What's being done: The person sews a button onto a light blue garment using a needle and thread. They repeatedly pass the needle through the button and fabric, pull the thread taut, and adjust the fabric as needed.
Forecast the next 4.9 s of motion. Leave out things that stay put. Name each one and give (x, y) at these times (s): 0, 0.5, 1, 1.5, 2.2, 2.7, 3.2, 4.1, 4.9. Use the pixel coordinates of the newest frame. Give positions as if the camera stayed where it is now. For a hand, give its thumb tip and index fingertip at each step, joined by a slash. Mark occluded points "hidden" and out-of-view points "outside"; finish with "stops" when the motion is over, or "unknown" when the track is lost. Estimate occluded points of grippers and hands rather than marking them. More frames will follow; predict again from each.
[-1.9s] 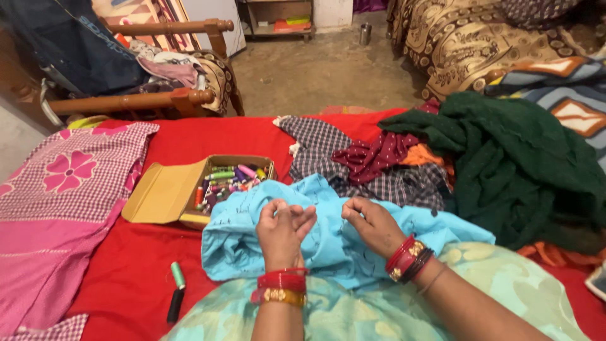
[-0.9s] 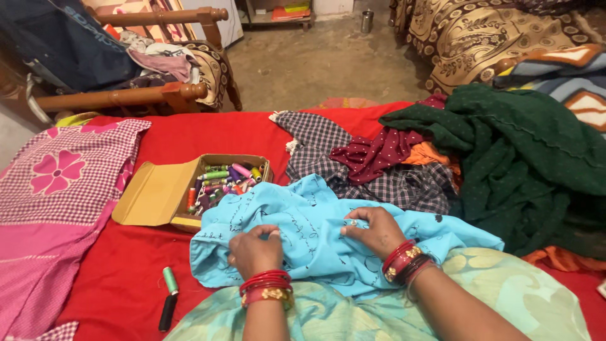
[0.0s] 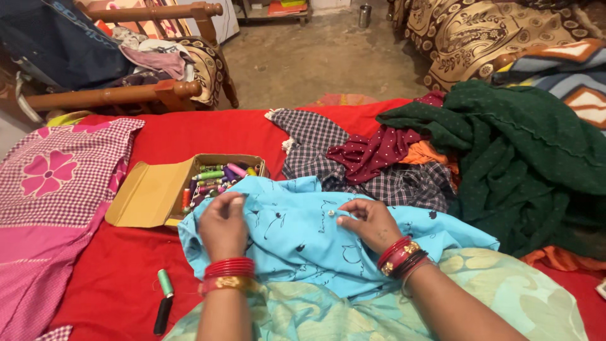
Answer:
mint green thread spool: (166, 282) (166, 282) (166, 282) (166, 282) (166, 282) (166, 282) (166, 282) (166, 282) (183, 270)
small white button: (331, 213) (331, 213) (331, 213) (334, 221) (336, 226) stops
left hand: (243, 195)/(242, 192) (285, 220)/(287, 215) (300, 227)/(301, 223) (298, 235)/(300, 232) (294, 233)/(297, 231) (279, 222)/(279, 218) (269, 214)/(270, 203) (276, 219)/(279, 217) (279, 219)/(281, 218)
right hand: (340, 223)/(340, 216) (338, 212)/(340, 201) (340, 216)/(339, 206) (332, 231)/(335, 224) (342, 226)/(338, 223) (280, 230)/(280, 219) (228, 216)/(228, 210) (180, 270)/(162, 263) (191, 281)/(186, 268)

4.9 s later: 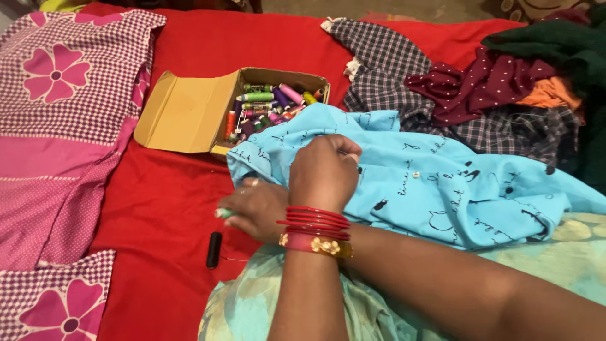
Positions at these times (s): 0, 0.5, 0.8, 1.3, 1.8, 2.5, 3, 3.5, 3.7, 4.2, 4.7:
mint green thread spool: (225, 213) (363, 183) (421, 161) (430, 156) (430, 133) (436, 146) (414, 137) (422, 148) (413, 134) (421, 156) (415, 148)
left hand: (353, 157)/(355, 156) (352, 121)/(355, 111) (391, 141)/(390, 134) (399, 147)/(404, 147) (396, 130)/(399, 125) (402, 140)/(410, 136) (382, 133)/(382, 129) (393, 139)/(397, 136) (380, 129)/(384, 126) (395, 142)/(397, 140) (390, 148)/(392, 143)
right hand: (233, 224)/(225, 209) (353, 190)/(352, 169) (410, 165)/(402, 151) (415, 166)/(414, 137) (405, 154)/(389, 157) (414, 161)/(391, 144) (410, 157)/(394, 162) (427, 139)/(415, 148) (419, 150)/(414, 154) (422, 144)/(416, 152) (420, 153)/(415, 147)

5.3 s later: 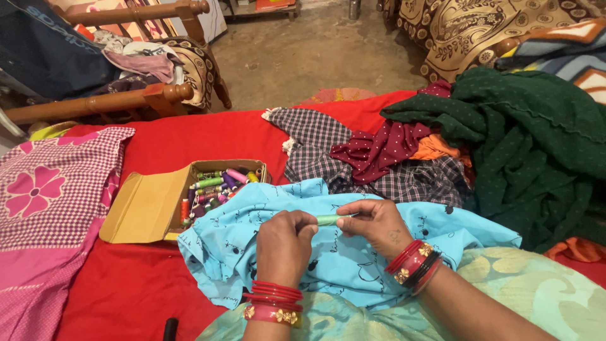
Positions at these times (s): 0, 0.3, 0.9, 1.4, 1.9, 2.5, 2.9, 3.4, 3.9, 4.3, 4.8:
mint green thread spool: (328, 220) (329, 226) (322, 221) (322, 224) (330, 226) (326, 228) (322, 221) (322, 227) (325, 229) (276, 237) (224, 262)
left hand: (314, 228)/(311, 223) (318, 229)/(315, 225) (307, 220)/(304, 216) (311, 224)/(302, 219) (322, 226)/(319, 220) (321, 231)/(314, 223) (317, 228)/(314, 217) (322, 231)/(317, 224) (316, 226)/(316, 223) (268, 210)/(267, 202) (186, 276)/(192, 278)
right hand: (341, 225)/(339, 217) (339, 229)/(336, 220) (339, 225)/(335, 217) (339, 225)/(336, 217) (342, 215)/(336, 217) (336, 226)/(336, 223) (332, 226)/(331, 229) (335, 222)/(333, 228) (342, 215)/(338, 219) (311, 237)/(306, 229) (255, 270)/(258, 257)

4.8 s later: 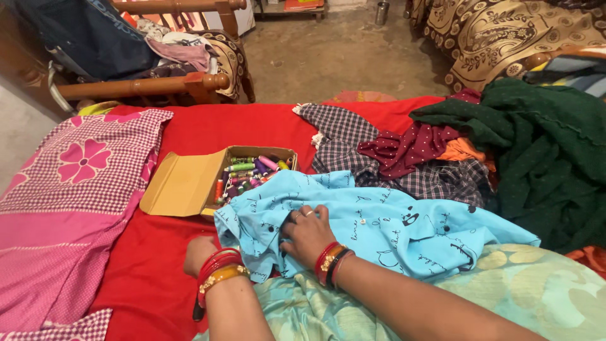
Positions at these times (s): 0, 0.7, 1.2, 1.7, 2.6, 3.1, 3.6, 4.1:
light blue printed shirt: (362, 227) (362, 227) (357, 231) (357, 231) (359, 230) (355, 227) (316, 226) (316, 226)
mint green thread spool: (258, 238) (196, 261) (196, 258) (196, 258) (196, 258) (196, 258) hidden hidden
left hand: (219, 251)/(224, 254) (214, 265)/(210, 269) (240, 249)/(232, 250) (246, 245)/(227, 262) (241, 220)/(244, 226) (244, 208)/(227, 196) (192, 216)/(181, 208) (206, 206)/(177, 205)
right hand: (285, 249)/(288, 237) (286, 245)/(294, 221) (293, 242)/(291, 218) (294, 238)/(290, 216) (294, 239)/(290, 214) (285, 238)/(289, 216) (309, 260)/(330, 240) (336, 244)/(337, 234)

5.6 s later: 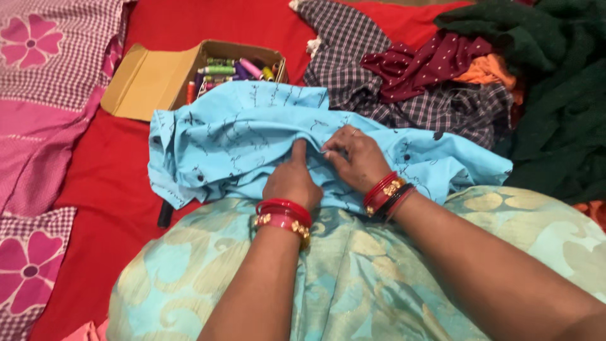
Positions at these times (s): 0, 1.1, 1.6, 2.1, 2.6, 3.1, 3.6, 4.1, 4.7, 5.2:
small white button: (327, 154) (308, 179) (306, 176) (305, 174) (304, 172) (302, 171) (300, 170) stops
left hand: (310, 187)/(302, 149) (307, 174)/(308, 169) (303, 168)/(307, 166) (302, 155)/(295, 158) (303, 155)/(292, 155) (309, 156)/(300, 157) (310, 159)/(302, 158) (311, 158)/(303, 156) (309, 156)/(301, 153) (309, 156)/(301, 151)
right hand: (330, 155)/(328, 149) (321, 162)/(320, 155) (316, 162)/(314, 154) (316, 163)/(320, 158) (313, 161)/(317, 157) stops

